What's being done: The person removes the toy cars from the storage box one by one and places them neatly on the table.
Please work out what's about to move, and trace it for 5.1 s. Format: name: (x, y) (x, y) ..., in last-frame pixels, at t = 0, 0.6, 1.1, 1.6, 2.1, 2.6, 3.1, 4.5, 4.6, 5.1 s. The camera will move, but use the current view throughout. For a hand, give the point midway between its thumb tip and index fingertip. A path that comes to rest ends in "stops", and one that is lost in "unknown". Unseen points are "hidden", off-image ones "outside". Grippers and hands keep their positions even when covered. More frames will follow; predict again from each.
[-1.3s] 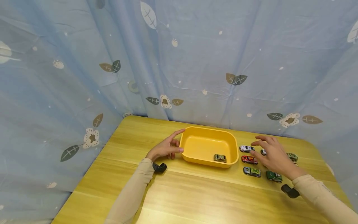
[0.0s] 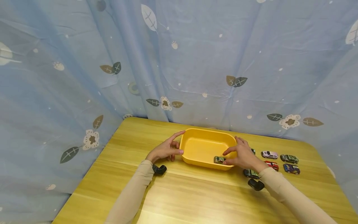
olive green toy car: (220, 160) (220, 160) (220, 160) (222, 158) (226, 153) (237, 155) (254, 158) (298, 179) (298, 181) (297, 184)
right hand: (222, 160) (222, 161) (221, 162) (222, 158) (226, 152) (238, 155) (257, 158) (302, 178) (302, 179) (299, 183)

